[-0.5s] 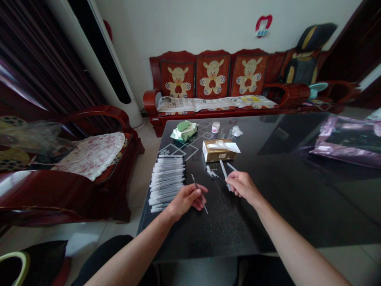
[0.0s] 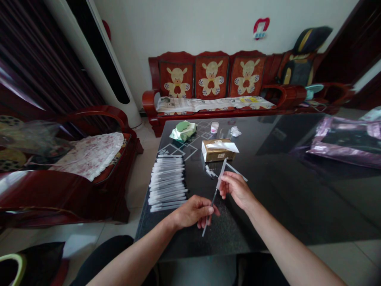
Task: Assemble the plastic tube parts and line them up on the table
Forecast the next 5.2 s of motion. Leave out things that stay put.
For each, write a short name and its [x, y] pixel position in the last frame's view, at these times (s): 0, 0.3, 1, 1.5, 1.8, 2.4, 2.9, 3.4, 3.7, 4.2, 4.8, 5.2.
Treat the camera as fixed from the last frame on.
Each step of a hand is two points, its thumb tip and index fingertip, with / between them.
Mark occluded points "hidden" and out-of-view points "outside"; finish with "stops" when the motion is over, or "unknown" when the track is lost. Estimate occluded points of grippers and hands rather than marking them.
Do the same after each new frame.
translucent plastic pen barrel: [221, 175] [216, 180] [203, 194] [201, 194] [200, 193] [200, 192] [188, 181] stops
thin pen refill: [210, 213] [209, 211] [208, 226] [206, 204] hidden hidden hidden hidden hidden hidden hidden hidden
left hand: [215, 208]/[220, 216] [214, 204]/[216, 213] [205, 190]/[207, 199] [200, 187]/[203, 191] [200, 188]/[203, 192] [203, 189]/[202, 191] [190, 179]/[190, 179] [192, 180]/[191, 180] stops
right hand: [221, 176]/[220, 181] [215, 182]/[215, 187] [204, 195]/[207, 202] [217, 182]/[218, 186] [216, 178]/[213, 177] [215, 181]/[216, 183] [209, 183]/[207, 183] [206, 185]/[206, 185] [206, 186]/[206, 185] [206, 185]/[206, 184] [207, 181]/[206, 185] [207, 180]/[205, 187]

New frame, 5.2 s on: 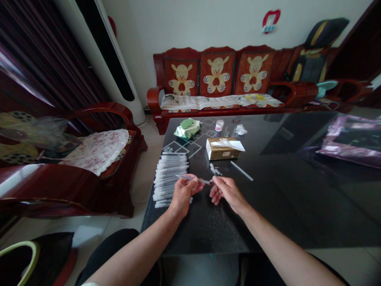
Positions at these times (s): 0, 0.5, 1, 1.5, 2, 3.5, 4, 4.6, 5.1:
translucent plastic pen barrel: [194, 180] [194, 179] [195, 179] [196, 180] [199, 184] [215, 192] stops
small black end plug: [211, 183] [210, 183] [211, 183] [210, 185] [208, 199] hidden hidden hidden hidden
small translucent pen cap: hidden hidden hidden hidden hidden [224, 170] [221, 173] [220, 176] [217, 178]
left hand: [199, 178]/[197, 179] [198, 178]/[196, 178] [198, 178]/[196, 178] [199, 179]/[196, 179] [202, 181]/[204, 187] [216, 200]/[220, 202] [215, 200]/[219, 202] [215, 197]/[218, 202] [215, 196]/[216, 204]
right hand: [212, 178]/[210, 185] [211, 182]/[209, 185] [212, 180]/[210, 187] [210, 183]/[209, 189] [231, 169]/[229, 170] [226, 167]/[225, 166] [223, 170]/[221, 169] [221, 170]/[219, 171] [218, 171]/[217, 173]

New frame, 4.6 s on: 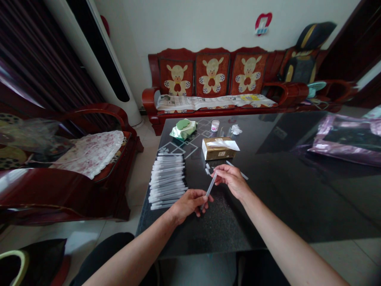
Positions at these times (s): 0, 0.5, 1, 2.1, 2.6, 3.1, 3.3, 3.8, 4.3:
translucent plastic pen barrel: [209, 191] [209, 191] [209, 191] [195, 180] [194, 187] [194, 192] [194, 195] [195, 197] [200, 198]
small translucent pen cap: [215, 176] [213, 178] [214, 179] [191, 163] [184, 178] hidden hidden hidden hidden
left hand: [210, 197]/[213, 202] [210, 196]/[212, 204] [207, 198]/[205, 210] [197, 181]/[199, 179] [189, 176]/[187, 179] [187, 173]/[197, 190] [184, 176]/[194, 191] [188, 177]/[196, 192] [198, 197]/[202, 196]
right hand: [216, 170]/[214, 171] [214, 171]/[213, 173] [214, 174]/[214, 176] [200, 196]/[201, 199] [204, 195]/[202, 199] [200, 197]/[198, 202] [200, 199]/[201, 209] [202, 196]/[200, 208] [204, 193]/[206, 201]

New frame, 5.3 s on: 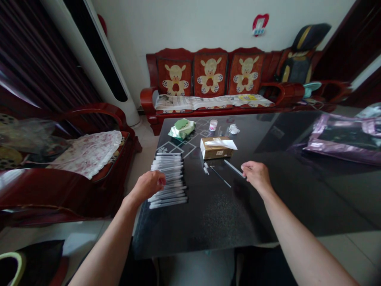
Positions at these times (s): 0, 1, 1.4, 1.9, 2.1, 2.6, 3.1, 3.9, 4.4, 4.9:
translucent plastic pen barrel: [235, 168] [191, 182] [191, 183] [174, 171] [176, 170] [187, 177] [194, 184] [191, 184] [193, 185] [189, 181]
thin pen refill: [221, 176] [221, 176] [219, 175] [204, 184] [202, 185] [202, 186] hidden hidden hidden hidden
small translucent pen cap: [206, 171] [206, 171] [206, 171] [206, 171] [206, 171] [206, 171] [206, 171] hidden hidden [211, 180]
left hand: [162, 186]/[164, 185] [193, 178]/[193, 182] [195, 179]/[193, 182] [174, 166]/[176, 169] [174, 166]/[177, 168] [186, 173]/[189, 175] [194, 179]/[197, 182] [189, 179]/[190, 178] [191, 180]/[192, 179] [188, 177]/[188, 177]
right hand: [243, 167]/[241, 168] [213, 187]/[215, 189] [227, 182]/[228, 185] [216, 192]/[219, 195] [216, 194]/[218, 197] [212, 193]/[214, 196] [209, 190]/[208, 189] [206, 180]/[202, 171] [210, 177]/[207, 176] [212, 179]/[210, 175]

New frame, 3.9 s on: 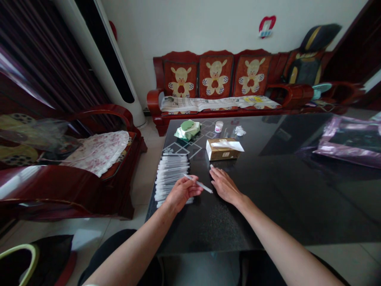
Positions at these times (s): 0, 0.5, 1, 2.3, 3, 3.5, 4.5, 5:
translucent plastic pen barrel: [199, 184] [200, 185] [197, 181] [194, 179] [182, 172] [196, 184] [209, 176] [208, 176]
small translucent pen cap: hidden hidden [218, 182] [218, 180] [211, 184] stops
left hand: [195, 180]/[197, 178] [198, 181]/[199, 179] [195, 178]/[195, 177] [194, 177]/[191, 176] [183, 169]/[181, 168] [198, 180]/[196, 177] [213, 208]/[218, 200] [223, 220]/[226, 209]
right hand: [213, 181]/[208, 172] [216, 178]/[213, 178] [219, 180]/[217, 177] [218, 179]/[219, 180] [216, 179]/[214, 177] [205, 190]/[202, 193] [224, 177]/[218, 173] [226, 177]/[221, 175]

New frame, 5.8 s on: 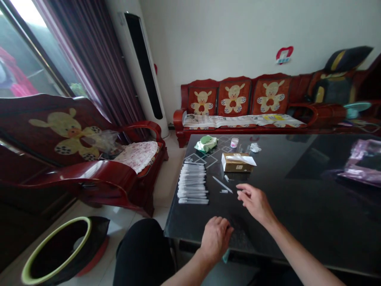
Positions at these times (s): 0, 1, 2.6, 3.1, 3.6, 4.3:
left hand: [231, 227]/[230, 230] [229, 225]/[229, 229] [230, 225]/[226, 224] [231, 225]/[230, 229] [240, 237]/[245, 227] [223, 202]/[231, 197]
right hand: [238, 191]/[235, 189] [253, 229]/[249, 230] unknown

